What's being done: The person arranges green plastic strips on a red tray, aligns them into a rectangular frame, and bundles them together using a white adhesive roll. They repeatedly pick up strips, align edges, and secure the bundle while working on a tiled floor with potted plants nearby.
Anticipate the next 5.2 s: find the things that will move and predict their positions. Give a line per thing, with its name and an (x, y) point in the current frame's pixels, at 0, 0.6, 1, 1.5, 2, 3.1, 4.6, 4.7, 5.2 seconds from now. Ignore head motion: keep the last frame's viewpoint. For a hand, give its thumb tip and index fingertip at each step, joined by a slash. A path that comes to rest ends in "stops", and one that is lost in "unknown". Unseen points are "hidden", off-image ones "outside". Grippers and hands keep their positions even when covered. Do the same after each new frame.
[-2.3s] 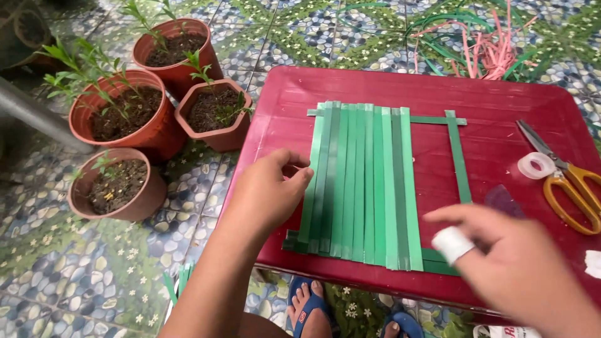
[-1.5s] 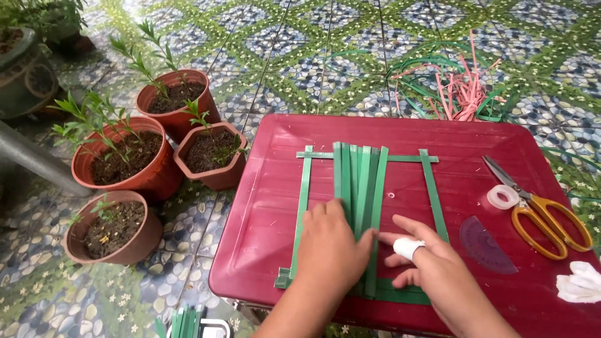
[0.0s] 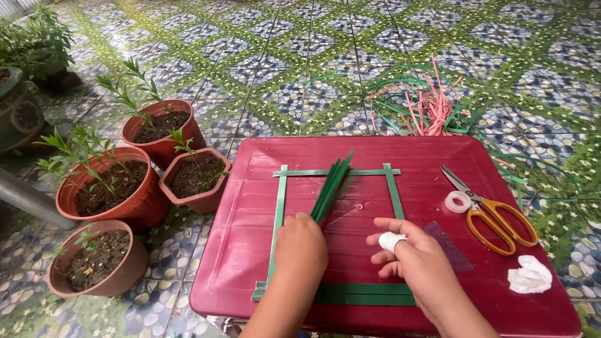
bundle of green plastic strips: (317, 214) (327, 225) (318, 224) (309, 229) (324, 229) (323, 232) (309, 228) (316, 230) (324, 235)
left hand: (307, 234)/(308, 230) (339, 239)/(346, 235) (332, 236)/(344, 231) (324, 234)/(334, 227) (342, 243)/(339, 253) (345, 242)/(347, 248) (322, 235)/(335, 234) (334, 239)/(341, 241) (346, 246)/(349, 251)
right hand: (394, 246)/(373, 225) (364, 259)/(355, 266) (359, 249)/(359, 247) (366, 252)/(361, 256) (355, 262)/(345, 262) (373, 235)/(370, 245) (370, 242)/(372, 233) (355, 247)/(353, 241) (377, 241)/(372, 244)

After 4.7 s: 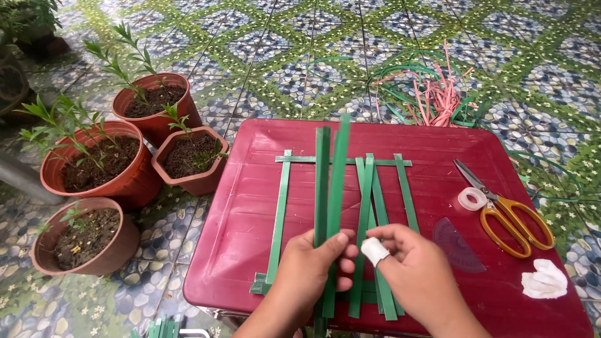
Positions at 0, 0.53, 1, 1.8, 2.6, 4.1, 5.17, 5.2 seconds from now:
bundle of green plastic strips: (327, 225) (337, 232) (308, 224) (334, 235) (351, 243) (368, 245) (371, 241) (372, 241)
left hand: (346, 236)/(352, 238) (359, 245)/(362, 249) (316, 232)/(335, 223) (354, 245)/(358, 247) (350, 245)/(353, 247) (333, 240)/(349, 235) (343, 238)/(332, 217) (345, 239)/(333, 218)
right hand: (369, 246)/(364, 238) (391, 240)/(387, 244) (390, 240)/(389, 236) (390, 241)/(385, 240) (377, 244)/(363, 237) (389, 234)/(385, 232) (386, 249)/(388, 246) (386, 248)/(389, 241)

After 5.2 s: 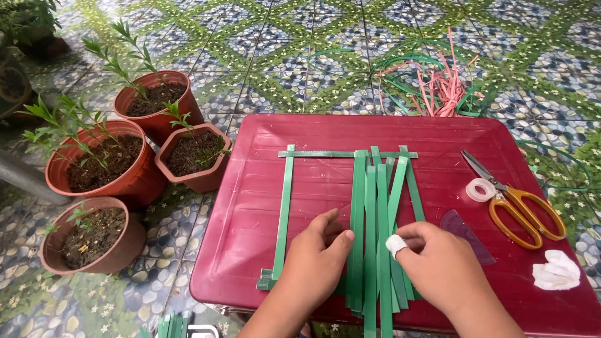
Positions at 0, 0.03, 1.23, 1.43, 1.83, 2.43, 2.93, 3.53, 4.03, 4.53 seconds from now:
bundle of green plastic strips: (377, 235) (378, 235) (391, 236) (389, 236) (392, 233) (459, 163) (449, 178) (414, 183) (421, 178) (421, 178)
left hand: (349, 232)/(336, 211) (350, 233)/(338, 212) (319, 218)/(328, 202) (325, 221)/(335, 207) (332, 225)/(341, 210) (502, 198)/(436, 121) (545, 180)/(506, 164) (426, 159)/(449, 155) (455, 167)/(477, 142) (478, 172)/(456, 173)
right hand: (393, 243)/(394, 240) (393, 241)/(396, 235) (382, 252)/(400, 231) (383, 254)/(399, 239) (391, 249)/(402, 250) (382, 199)/(404, 216) (375, 210)/(395, 225) (375, 225)/(391, 239) (377, 232)/(392, 247) (382, 238)/(394, 251)

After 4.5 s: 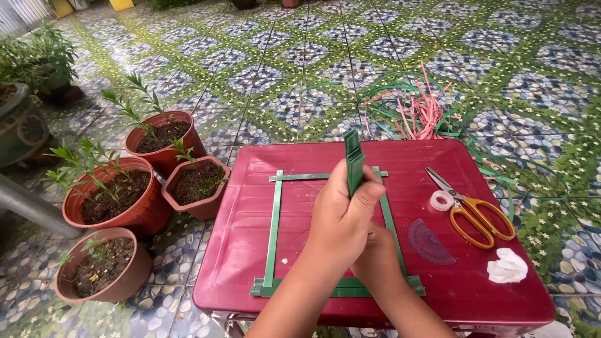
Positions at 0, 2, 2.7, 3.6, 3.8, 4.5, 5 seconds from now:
bundle of green plastic strips: (356, 188) hidden (422, 226) (414, 224) stops
bundle of dark green plastic strips: hidden outside outside (307, 204) (308, 203) (330, 228) (325, 231)
left hand: (380, 180)/(373, 183) outside (122, 334)/(130, 330) (310, 208)/(315, 215) (307, 207)/(319, 210) (336, 235)/(340, 236) (335, 234)/(337, 240)
right hand: (349, 242)/(357, 251) outside (414, 234)/(437, 247) (325, 248)/(322, 216) (327, 247)/(324, 217) (342, 231)/(340, 224) (350, 227)/(350, 210)

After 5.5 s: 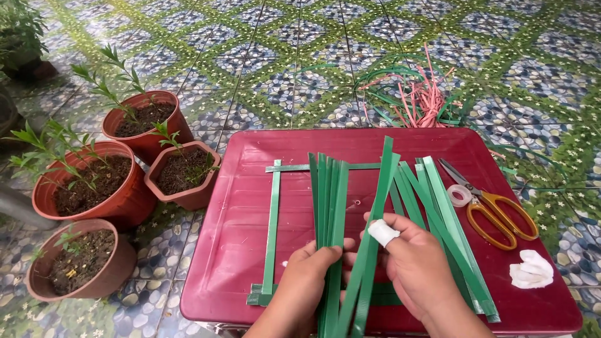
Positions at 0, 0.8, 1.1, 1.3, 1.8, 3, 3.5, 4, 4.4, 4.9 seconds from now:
bundle of dark green plastic strips: (330, 244) (332, 237) (358, 240) (359, 243) (355, 244) (359, 247) (362, 248) (372, 251) (367, 252) (359, 250)
left hand: (338, 249)/(355, 243) (348, 243)/(355, 252) (357, 248)/(364, 262) (336, 246)/(359, 260) (355, 247)/(350, 264) (359, 251)/(366, 265) (360, 256)/(361, 274) (352, 254)/(363, 251) (366, 267)/(366, 261) (346, 245)/(355, 267)
right hand: (376, 231)/(371, 219) (374, 230)/(370, 210) (367, 230)/(358, 221) (384, 232)/(392, 216) (372, 229)/(386, 215) (372, 230)/(360, 220) (369, 232)/(364, 220) (390, 232)/(410, 223) (375, 236)/(365, 233) (365, 248)/(359, 254)

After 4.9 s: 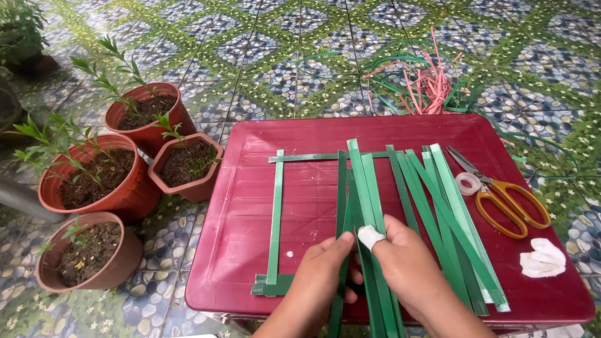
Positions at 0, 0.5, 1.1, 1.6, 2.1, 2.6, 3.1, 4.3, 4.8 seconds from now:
bundle of dark green plastic strips: (364, 239) (367, 243) (350, 239) (305, 228) (288, 214) (291, 214) (282, 213) (269, 245) (279, 240)
left hand: (351, 234)/(360, 256) (355, 252)/(372, 243) (357, 258)/(367, 239) (308, 207)/(323, 201) (276, 202)/(297, 203) (287, 205)/(298, 220) (264, 205)/(295, 194) (234, 175)/(231, 149) (244, 182)/(263, 178)
right hand: (371, 237)/(364, 243) (372, 228)/(391, 217) (369, 238)/(365, 215) (345, 252)/(328, 239) (304, 314)/(290, 293) (301, 321)/(285, 298) (298, 314)/(287, 273) unknown

